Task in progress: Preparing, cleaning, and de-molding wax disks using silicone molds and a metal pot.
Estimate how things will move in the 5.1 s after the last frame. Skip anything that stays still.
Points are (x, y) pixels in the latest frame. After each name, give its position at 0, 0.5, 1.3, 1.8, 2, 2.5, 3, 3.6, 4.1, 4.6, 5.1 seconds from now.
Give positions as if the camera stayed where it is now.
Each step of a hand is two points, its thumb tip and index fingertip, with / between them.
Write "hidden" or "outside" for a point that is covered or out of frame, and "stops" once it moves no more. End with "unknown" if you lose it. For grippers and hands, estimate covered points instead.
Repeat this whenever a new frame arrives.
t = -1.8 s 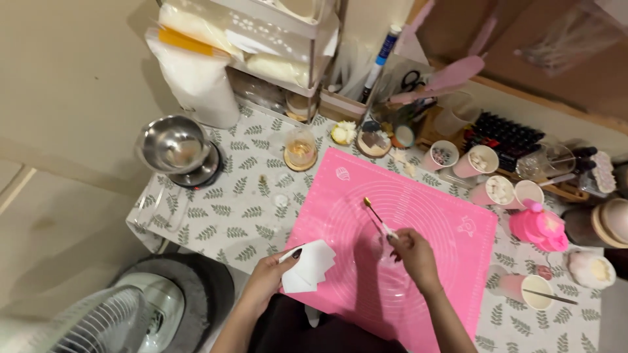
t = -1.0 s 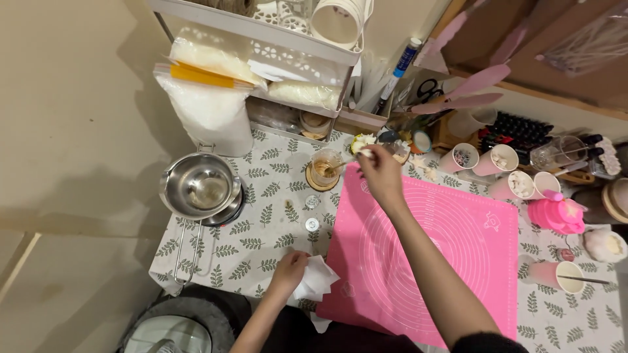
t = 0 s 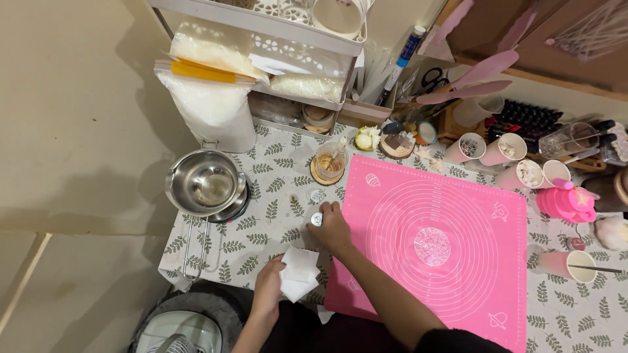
white paper tissue: (298, 273) (307, 249) (362, 221) (346, 212) (338, 221) (366, 233) (373, 251) (501, 280) (549, 277) (582, 277) (577, 290)
small round white cap: (317, 219) (334, 199) stops
pink paper cup with metal stirrer: (571, 266) (571, 266) (571, 266) (571, 266) (571, 266) (571, 266) (571, 266) (571, 266) (571, 266) outside (617, 303)
left hand: (281, 266)/(288, 255) (288, 256)/(292, 243) (344, 232)/(340, 207) (319, 225)/(319, 216) (317, 222)/(325, 216) (358, 258)/(369, 231) (350, 254)/(360, 241) (476, 279)/(478, 254) (520, 271)/(516, 266) (555, 275)/(551, 271) (551, 288)/(548, 278)
right hand: (309, 226)/(324, 210) (321, 217)/(329, 216) (383, 222)/(367, 223) (380, 222)/(363, 225) (365, 234)/(358, 230) (383, 225)/(362, 232) (383, 250)/(372, 246) (507, 288)/(491, 273) (599, 284)/outside outside (615, 296)/outside

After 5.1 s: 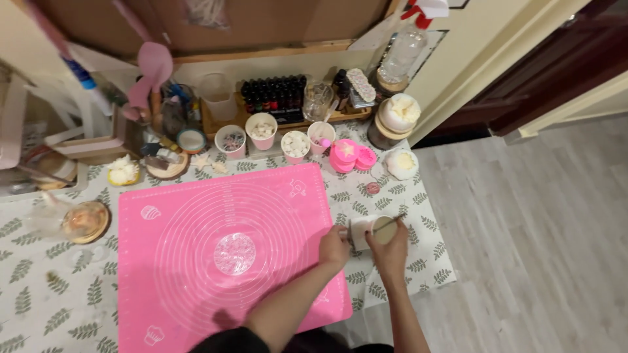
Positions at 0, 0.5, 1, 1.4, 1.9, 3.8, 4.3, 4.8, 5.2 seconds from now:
left hand: (345, 238)/(343, 229) (163, 294)/(159, 283) outside/(53, 324) outside outside unknown
right hand: (368, 230)/(398, 217) (358, 240)/(400, 228) (175, 255)/(171, 272) (100, 257)/(101, 258) outside unknown

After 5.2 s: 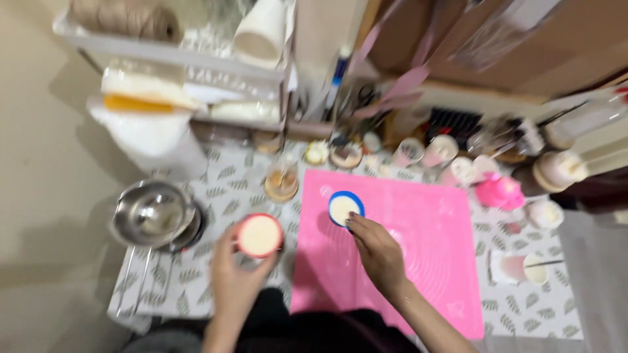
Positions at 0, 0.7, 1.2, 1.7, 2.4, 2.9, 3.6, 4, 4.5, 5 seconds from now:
blue silicone mold with wax: (345, 209) (317, 220) (365, 187) (356, 190) stops
red silicone mold: (259, 236) (278, 231) (337, 186) (346, 185) (358, 218) (354, 230) (341, 235) (337, 241) (334, 242) (359, 246)
cream fluted wax disk: (259, 235) (278, 230) (338, 185) (346, 184) (358, 216) (354, 228) (341, 233) (337, 239) (348, 252) (378, 241)
left hand: (272, 249)/(244, 223) (288, 242)/(268, 223) (345, 198)/(328, 180) (354, 197)/(337, 174) (364, 242)/(345, 199) (338, 222)/(338, 215) (325, 220)/(324, 216) (318, 224)/(317, 221) (324, 234)/(326, 235) (348, 243)/(350, 242)
right hand: (352, 230)/(350, 220) (325, 234)/(325, 228) (368, 200)/(370, 196) (376, 206)/(376, 195) (370, 221)/(365, 204) (367, 228)/(358, 214) (350, 229)/(342, 218) (345, 234)/(337, 225) (358, 247)/(349, 231) (387, 233)/(366, 224)

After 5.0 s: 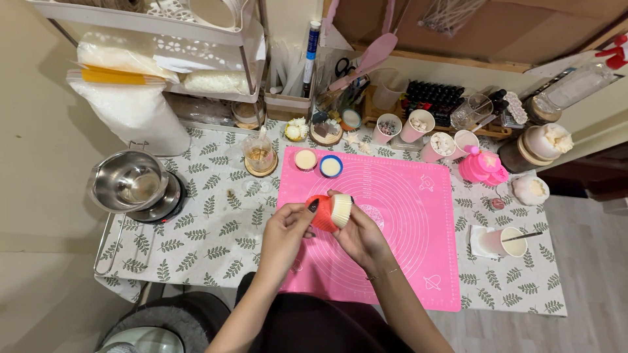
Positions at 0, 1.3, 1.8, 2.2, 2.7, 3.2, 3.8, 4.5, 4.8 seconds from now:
red silicone mold: (321, 213) (290, 190) (300, 203) (314, 201) (298, 207) (307, 225) (324, 201) (328, 201) (331, 201)
cream fluted wax disk: (341, 210) (351, 195) (346, 193) (349, 205) (338, 221) (363, 225) (389, 204) (374, 208) (370, 212)
left hand: (309, 210)/(312, 209) (271, 195)/(272, 189) (278, 201)/(286, 195) (289, 204)/(302, 192) (294, 204)/(291, 190) (304, 224)/(306, 217) (322, 201)/(310, 193) (373, 233)/(345, 171) (374, 245)/(356, 186)
right hand: (350, 201)/(330, 193) (368, 189)/(342, 185) (364, 193)/(339, 187) (367, 198)/(343, 194) (349, 214)/(329, 200) (378, 216)/(355, 219) (414, 195)/(386, 189) (390, 174)/(356, 157) (390, 172)/(349, 153)

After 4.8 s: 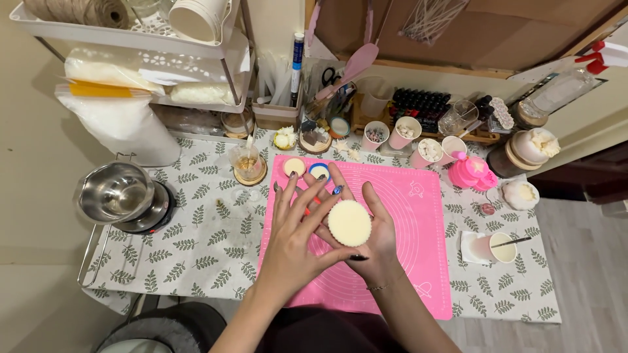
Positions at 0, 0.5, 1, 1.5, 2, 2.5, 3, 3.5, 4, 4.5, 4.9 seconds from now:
cream fluted wax disk: (349, 223) (306, 210) (301, 215) (317, 195) (314, 194) (313, 185) (298, 201) (297, 210) (301, 215) (299, 207) (305, 214)
left hand: (354, 256)/(334, 197) (301, 224)/(311, 200) (263, 215)/(321, 209) (272, 209)/(319, 204) (289, 199)/(321, 205) (282, 197)/(308, 201) (305, 219)/(283, 174) (281, 218)/(310, 204) (292, 238)/(311, 193) (310, 238)/(284, 172) (310, 237)/(266, 176)
right hand: (368, 182)/(327, 165) (365, 198)/(331, 187) (338, 212)/(314, 184) (343, 201)/(313, 174) (336, 199)/(316, 171) (318, 207)/(321, 162) (296, 227)/(321, 184) (293, 233)/(315, 194) (303, 235)/(321, 206) (303, 232)/(329, 198) (341, 214)/(322, 200)

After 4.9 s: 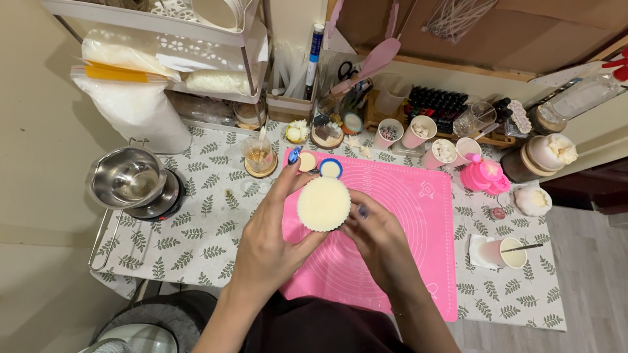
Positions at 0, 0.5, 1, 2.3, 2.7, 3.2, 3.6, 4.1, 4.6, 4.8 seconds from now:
cream fluted wax disk: (324, 204) (333, 204) (282, 221) (138, 184) (117, 187) (117, 187) (117, 187) (105, 180) (107, 190) (115, 183)
left hand: (327, 227)/(289, 162) (341, 240)/(301, 173) (291, 254)/(263, 191) (139, 197)/(135, 182) (109, 178)/(105, 159) (126, 254)/(84, 247) (136, 233)/(129, 237) (132, 230)/(129, 238) (136, 233)/(132, 241) (138, 235)/(133, 242)
right hand: (358, 206)/(339, 191) (345, 209)/(329, 197) (298, 220)/(289, 206) (230, 205)/(222, 201) (242, 201)/(234, 196) (282, 203)/(275, 200) (265, 208)/(258, 205) (264, 213)/(256, 213) stops

